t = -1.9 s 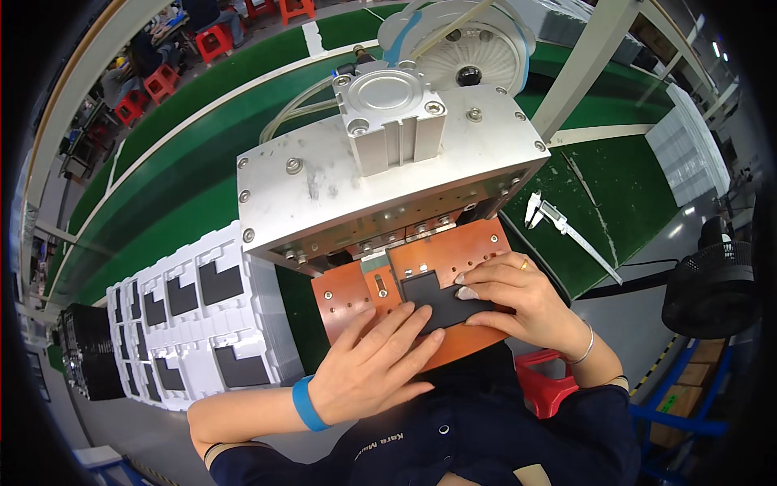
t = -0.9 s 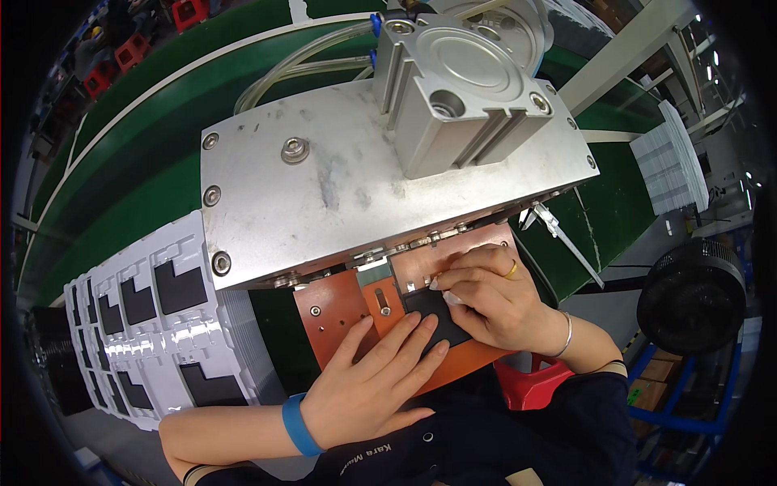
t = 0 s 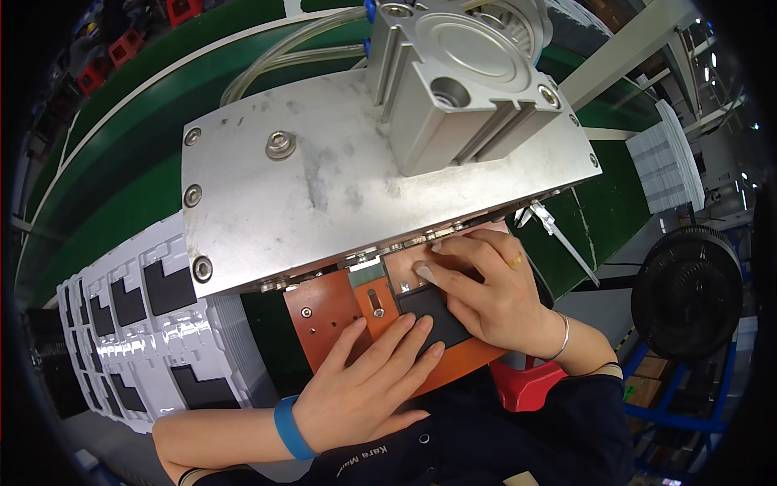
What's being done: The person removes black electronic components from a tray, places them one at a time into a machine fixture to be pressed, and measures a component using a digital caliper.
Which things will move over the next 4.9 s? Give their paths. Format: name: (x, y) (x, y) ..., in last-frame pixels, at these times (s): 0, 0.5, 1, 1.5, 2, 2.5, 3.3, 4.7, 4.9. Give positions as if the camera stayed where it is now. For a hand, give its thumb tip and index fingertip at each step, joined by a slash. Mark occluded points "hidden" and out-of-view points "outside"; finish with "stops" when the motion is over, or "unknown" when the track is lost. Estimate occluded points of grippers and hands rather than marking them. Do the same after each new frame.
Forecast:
black L-shaped component: (437, 316) (438, 320) (425, 295) (428, 294) (431, 309) (427, 314) (428, 285) (160, 396) (160, 396)
black L-shaped component: (203, 390) (203, 390) (203, 390) (203, 390) (203, 390) (203, 390) (203, 390) (195, 390) (223, 415)
left hand: (422, 414)/(433, 351) (422, 414)/(434, 351) (413, 417)/(414, 335) (415, 401)/(414, 323) (417, 402)/(420, 329) (418, 402)/(421, 336) (411, 375)/(423, 313) (135, 354)/(133, 360) (122, 355)/(124, 366)
right hand: (455, 285)/(429, 271) (440, 298)/(411, 292) (454, 326)/(450, 297) (453, 320)/(448, 291) (452, 323)/(451, 298) (452, 322)/(453, 298) (452, 312)/(456, 289) (216, 383)/(208, 362) (261, 394)/(251, 378)

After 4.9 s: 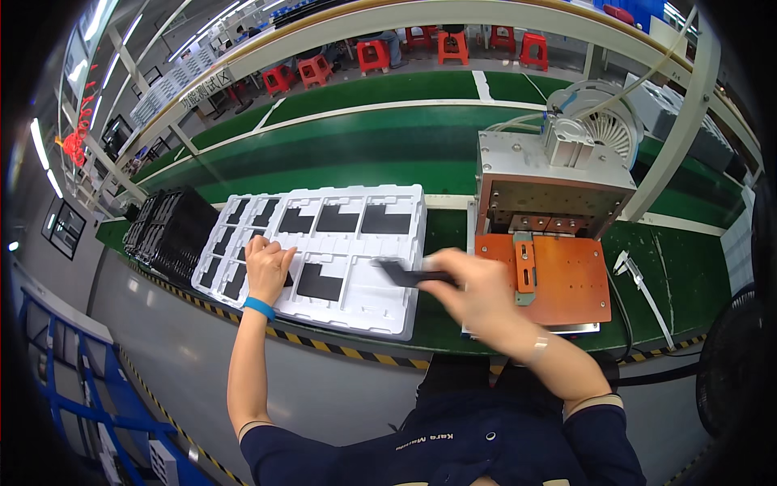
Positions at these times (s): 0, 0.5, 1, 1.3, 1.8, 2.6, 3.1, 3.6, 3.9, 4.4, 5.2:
black L-shaped component: (407, 275) (553, 285) (549, 289) (546, 294) (548, 291) (546, 296) (546, 286) (544, 274) (544, 289) (545, 296) (552, 273)
black L-shaped component: (279, 272) (382, 228) (366, 241) stops
left hand: (294, 250)/(284, 260) (394, 220)/(377, 225) (521, 360)/(544, 308) (521, 364)/(542, 312) (521, 360)/(543, 312) (518, 358)/(539, 314) (520, 356)/(537, 305) (522, 336)/(536, 292) (520, 341)/(535, 298) (518, 344)/(535, 303) (527, 311)/(542, 266)
right hand: (429, 287)/(435, 269) (568, 287)/(571, 272) (553, 285)/(548, 273) (555, 290)/(543, 270) (557, 282)/(553, 260) (553, 288)/(541, 271) (559, 312)/(561, 285) (558, 295)/(560, 273) (558, 299)/(560, 278) (558, 297)/(560, 279) (564, 292)/(567, 270)

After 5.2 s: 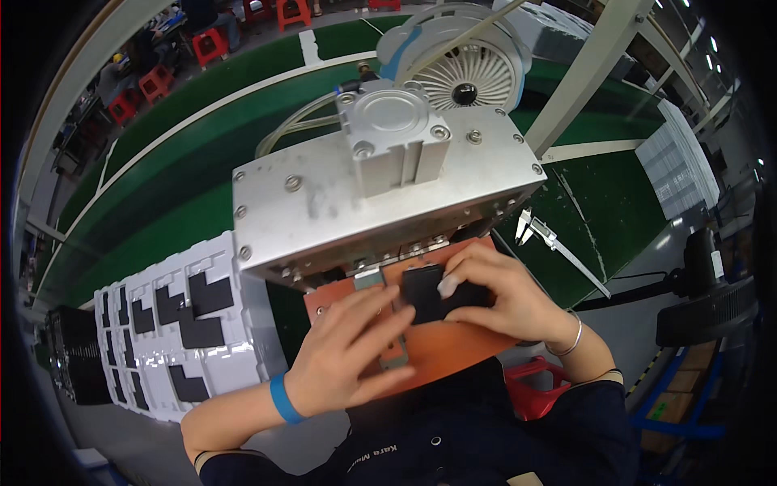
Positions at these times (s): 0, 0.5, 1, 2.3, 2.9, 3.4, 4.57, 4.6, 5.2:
black L-shaped component: (435, 295) (155, 374) (164, 381) (158, 383) stops
black L-shaped component: (202, 332) (202, 332) (202, 319) (433, 330) (434, 328) (436, 327) (424, 291) (422, 289) (427, 308)
left hand: (409, 369)/(412, 311) (142, 368)/(124, 347) (169, 383)/(158, 369) (420, 408)/(436, 355) (422, 407)/(436, 353) (422, 408)/(438, 355) (412, 393)/(416, 321) (412, 391)/(415, 320) (418, 394)/(422, 330)
right hand: (456, 320)/(453, 295) (288, 365)/(271, 326) (228, 336)/(218, 319) (441, 318)/(424, 302) (446, 319)/(438, 309) (451, 305)/(435, 294) (451, 323)/(447, 295) (450, 320)/(446, 293) (450, 327)/(450, 301)

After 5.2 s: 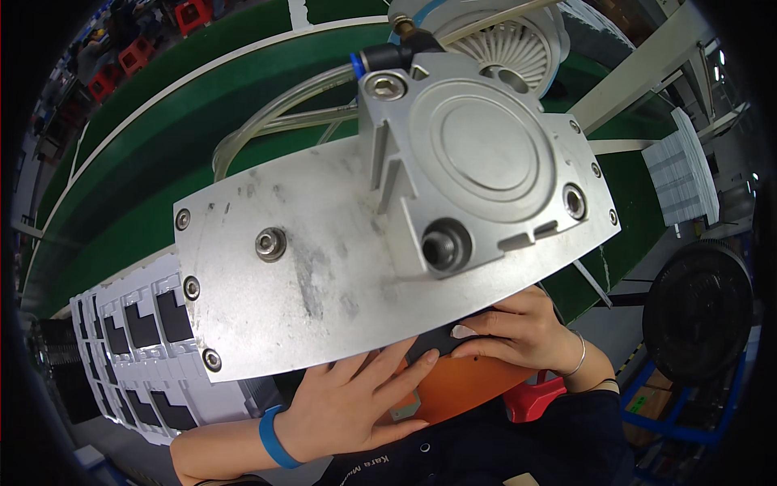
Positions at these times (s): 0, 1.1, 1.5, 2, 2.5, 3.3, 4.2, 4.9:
black L-shaped component: (437, 340) (438, 347) (426, 309) (364, 408) (355, 312) (352, 319) stops
silver digital caliper: (584, 273) (584, 273) (584, 273) (584, 273) (558, 244) (524, 335) (516, 334) (518, 333)
left hand: (423, 426)/(429, 360) (422, 422)/(428, 362) (419, 416)/(429, 355) (423, 426)/(424, 419) (420, 385)/(420, 349) (412, 379)/(417, 364) stops
right hand: (460, 358)/(462, 331) (459, 358)/(468, 331) (459, 350)/(466, 327) (464, 444)/(460, 445) (563, 261)/(569, 244) (526, 350)/(550, 318) (515, 347)/(547, 322) (515, 348)/(546, 321)

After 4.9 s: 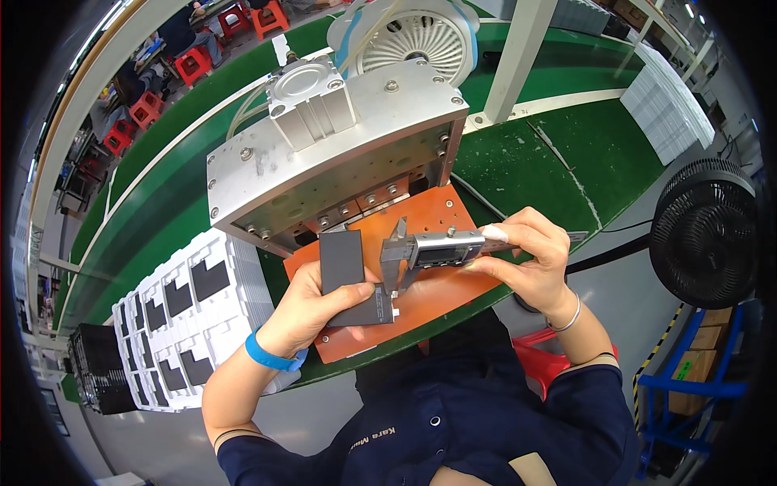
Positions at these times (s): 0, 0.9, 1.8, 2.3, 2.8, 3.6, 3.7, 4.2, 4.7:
black L-shaped component: (195, 368) (195, 368) (195, 368) (195, 368) (195, 368) (195, 368) (195, 368) (195, 370) (135, 337)
black L-shaped component: (171, 375) (171, 375) (171, 375) (171, 375) (171, 375) (171, 375) (171, 375) (161, 381) (135, 387)
black L-shaped component: (348, 284) (344, 285) (348, 285) (341, 283) (250, 348) (252, 334) (252, 334) (256, 331) (143, 278)
silver digital caliper: (461, 247) (459, 251) (483, 245) (495, 242) (549, 185) (535, 187) stops
white plastic component tray: (191, 327) (191, 327) (191, 327) (191, 327) (191, 327) (202, 316) (202, 313) (200, 312) (125, 315)
left hand: (366, 287)/(376, 285) (363, 286)/(371, 282) (364, 287)/(372, 282) (334, 296)/(344, 288) (228, 382)/(219, 348) (164, 349)/(162, 354) (159, 344)/(161, 351) (135, 326)/(138, 324) (111, 373)/(109, 364)

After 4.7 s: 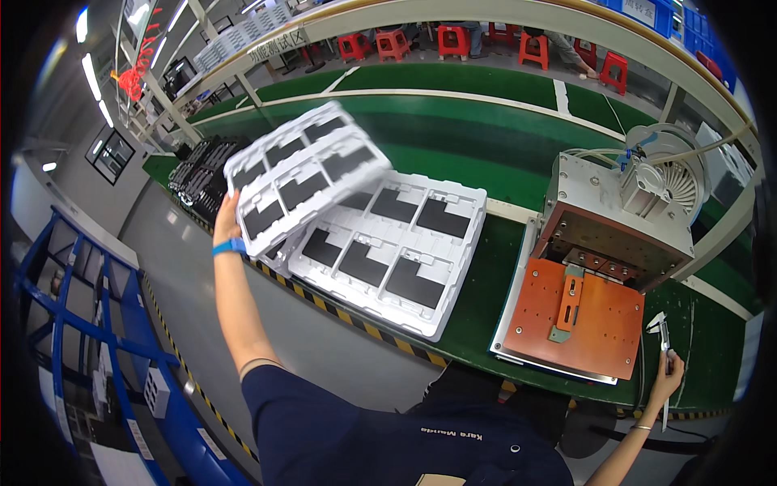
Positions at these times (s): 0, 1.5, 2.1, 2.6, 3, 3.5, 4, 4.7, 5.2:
black L-shaped component: (303, 191) hidden (302, 207) stops
black L-shaped component: (262, 219) (276, 240) stops
black L-shaped component: (347, 162) hidden (322, 179) stops
black L-shaped component: (442, 219) (442, 219) (441, 219) (600, 330) (585, 325) (581, 330) (585, 331) (583, 320) (585, 332)
black L-shaped component: (354, 199) (354, 199) (360, 195) (413, 226) (404, 234) stops
white plastic component tray: (297, 169) (289, 202) stops
left hand: (243, 190)/(247, 183) (332, 187)/(324, 179) (379, 168)/(365, 183) (465, 209)/(451, 214) (535, 383)/(570, 338) (530, 386)/(565, 345) (530, 388)/(565, 345) (543, 370)/(568, 336) (541, 373)/(568, 340)
right hand: (666, 356)/(672, 355) (476, 253)/(477, 246) (459, 238)/(464, 219) (603, 337)/(609, 321) (588, 318)/(592, 307) (583, 323)/(585, 300) (587, 357)/(601, 327) (589, 341)/(598, 317) (588, 344)/(597, 322)

